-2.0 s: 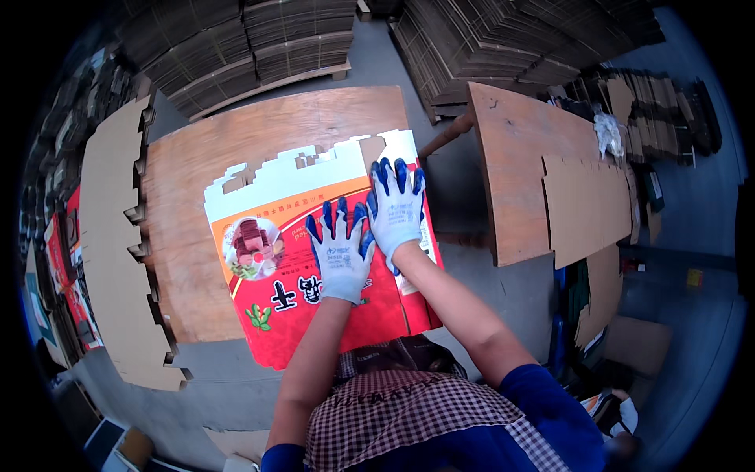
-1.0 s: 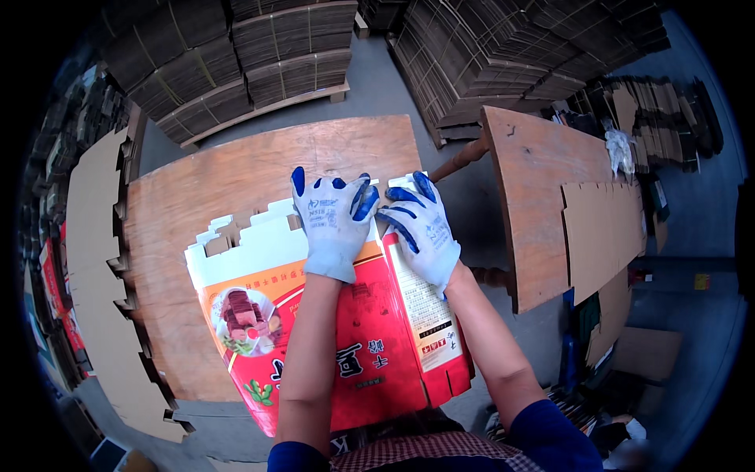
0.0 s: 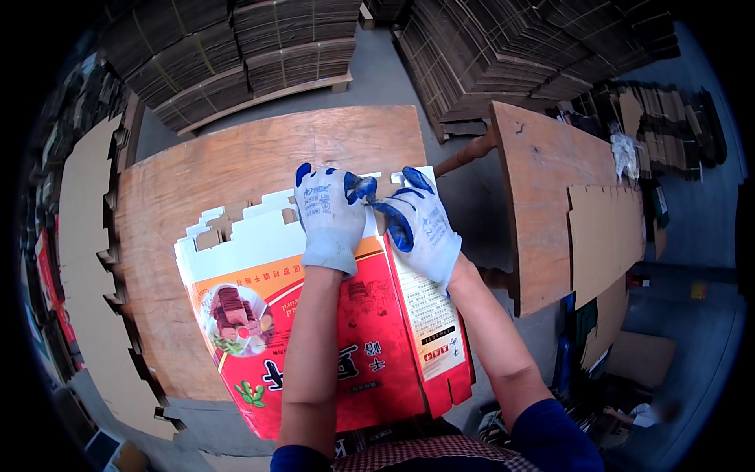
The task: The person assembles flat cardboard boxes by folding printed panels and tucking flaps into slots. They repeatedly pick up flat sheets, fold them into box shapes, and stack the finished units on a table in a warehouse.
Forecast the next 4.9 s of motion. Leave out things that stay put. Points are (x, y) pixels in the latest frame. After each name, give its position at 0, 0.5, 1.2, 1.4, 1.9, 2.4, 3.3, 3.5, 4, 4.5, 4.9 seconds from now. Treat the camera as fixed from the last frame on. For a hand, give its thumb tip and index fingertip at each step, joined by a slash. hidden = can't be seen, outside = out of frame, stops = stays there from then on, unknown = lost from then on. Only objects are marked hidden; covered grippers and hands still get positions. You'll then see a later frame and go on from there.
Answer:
red printed cardboard box blank: (323, 300) (322, 297) (319, 281) (326, 271) (318, 261) (284, 257) (279, 266) (279, 266) (279, 266) hidden hidden
red printed cardboard box blank: (608, 238) (608, 238) (608, 238) (608, 238) (608, 238) (608, 238) (595, 250) (627, 257) (445, 287) (345, 324) (342, 325)
left hand: (362, 184)/(353, 187) (386, 249)/(385, 225) (383, 245)/(380, 217) (324, 265)/(299, 230) (249, 340)/(211, 334) (232, 340)/(204, 332) (235, 335)/(210, 324) (263, 342)/(236, 322) (247, 351)/(241, 324) (253, 338)/(222, 314) (391, 298)/(367, 264)
right hand: (395, 224)/(378, 208) (392, 214)/(397, 169) (390, 315)/(402, 280) (401, 352)/(422, 317) (424, 278)/(465, 252) (408, 359)/(419, 316) (559, 309)/(566, 287) (643, 318)/(650, 297) (628, 378)/(626, 366) (407, 353)/(400, 343) (507, 310)/(509, 292)

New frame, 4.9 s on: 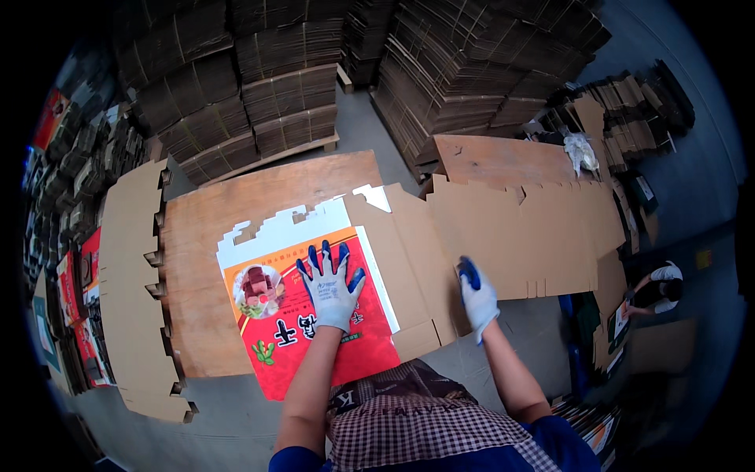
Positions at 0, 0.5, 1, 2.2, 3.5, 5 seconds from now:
red printed cardboard box blank: (330, 293) (323, 288) (322, 290) (319, 272) (323, 277) (327, 285)
left hand: (365, 275)/(347, 252) (364, 278)/(348, 257) (362, 274)/(348, 255) (350, 207)/(344, 200) (351, 210)/(345, 203) (351, 226)/(345, 211)
right hand: (459, 280)/(461, 268) (394, 225)/(389, 205) (369, 230)/(361, 214) (371, 230)/(363, 215) (367, 230)/(365, 217) (362, 235)/(363, 210)

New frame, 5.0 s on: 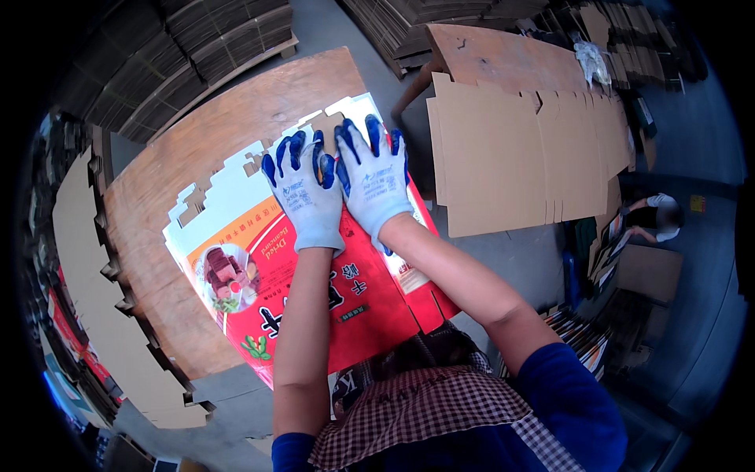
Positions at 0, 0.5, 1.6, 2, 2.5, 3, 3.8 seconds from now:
red printed cardboard box blank: (309, 245) (314, 239) (296, 263) hidden hidden hidden hidden
red printed cardboard box blank: (521, 159) (521, 159) (577, 170) (299, 253) (325, 242) (322, 248) (313, 258)
left hand: (328, 160)/(316, 141) (321, 160)/(298, 141) (401, 278)/(383, 240) (306, 281)/(309, 258) (233, 288)/(208, 269) (368, 224)/(344, 194) (344, 217)/(333, 194)
right hand: (344, 169)/(341, 134) (439, 300)/(441, 270) (715, 334)/(729, 303) (409, 279)/(391, 254) (400, 290)/(393, 274) (491, 178)/(471, 177) (340, 155)/(330, 136)

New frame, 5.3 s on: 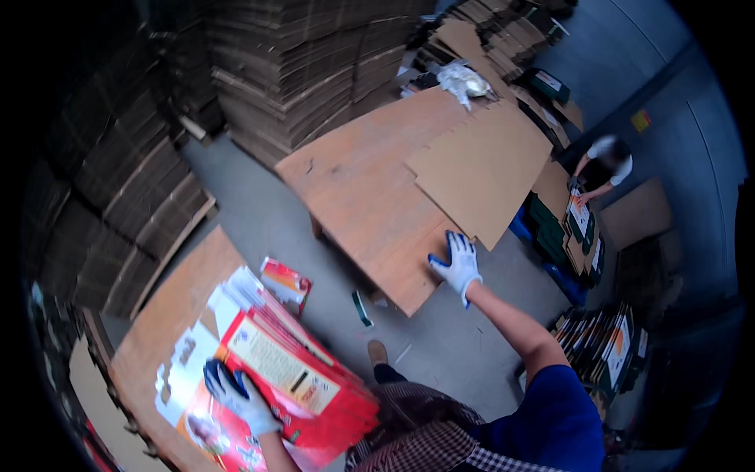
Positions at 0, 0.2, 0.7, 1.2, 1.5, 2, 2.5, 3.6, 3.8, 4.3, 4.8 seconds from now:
red printed cardboard box blank: (484, 168) (487, 176) (472, 199) (498, 158) (246, 350) (254, 407) (255, 402) (248, 409) (248, 408) (251, 407) (253, 403)
left hand: (244, 375)/(221, 365) (242, 372)/(219, 362) (237, 367)/(213, 359) (240, 391)/(223, 382) (219, 432)/(219, 413) (210, 444)/(190, 435) (273, 365)/(250, 352) (262, 372)/(245, 358) (269, 370)/(253, 358) (261, 369)/(239, 356) (250, 368)/(230, 354)
right hand: (427, 277)/(445, 247) (443, 236)/(469, 213) (466, 277)/(460, 253) (670, 228)/(661, 188) (533, 374)/(519, 315) (327, 403)/(320, 393) (350, 317)/(350, 300) (237, 330)/(221, 313) (236, 330)/(220, 311) (234, 337)/(218, 320) (279, 382)/(257, 359)

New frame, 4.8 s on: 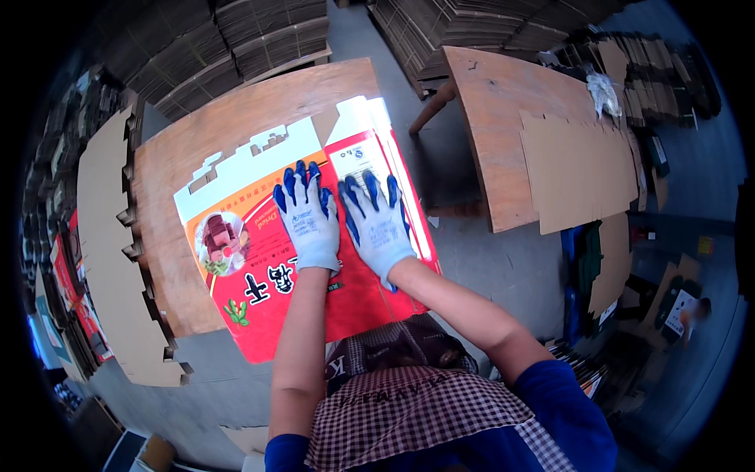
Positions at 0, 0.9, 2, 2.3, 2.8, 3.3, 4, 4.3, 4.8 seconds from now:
red printed cardboard box blank: (579, 169) (547, 182) (315, 229) (313, 228) (316, 233) (306, 237) stops
left hand: (327, 194)/(314, 169) (309, 200)/(291, 179) (213, 263)/(224, 236) (238, 237)/(211, 218) (350, 204)/(330, 178) (342, 205)/(328, 179) (333, 201)/(317, 170) (322, 175)/(303, 147) (320, 133)/(310, 117)
right hand: (351, 222)/(344, 187) (504, 248)/(522, 223) (409, 267)/(412, 266) (381, 285)/(379, 277) (482, 189)/(471, 181) (346, 152)/(335, 126) (340, 154)/(333, 143) stops

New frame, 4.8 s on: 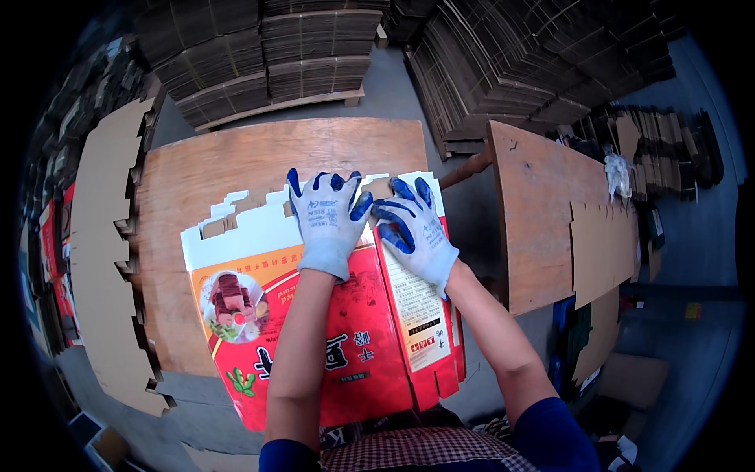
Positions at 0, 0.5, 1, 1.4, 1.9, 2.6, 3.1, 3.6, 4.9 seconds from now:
red printed cardboard box blank: (321, 301) (323, 300) (325, 304) (318, 301) (313, 290) (302, 277) (302, 277) (302, 277) hidden
red printed cardboard box blank: (605, 251) (605, 251) (605, 251) (605, 251) (605, 251) (600, 249) (583, 267) (601, 297) (338, 317)
left hand: (364, 200)/(355, 179) (368, 201)/(350, 186) (368, 230)/(352, 189) (365, 226)/(347, 190) (355, 221)/(328, 187) (380, 328)/(362, 292) (380, 328)/(364, 289) (380, 319)/(365, 284) (353, 301)/(335, 262)
right hand: (385, 232)/(378, 213) (386, 233)/(382, 216) (376, 228)/(376, 205) (378, 256)/(380, 221) (407, 379)/(411, 350) (549, 280)/(568, 274) (527, 340)/(550, 303) (606, 365)/(617, 343) (396, 380)/(397, 365)

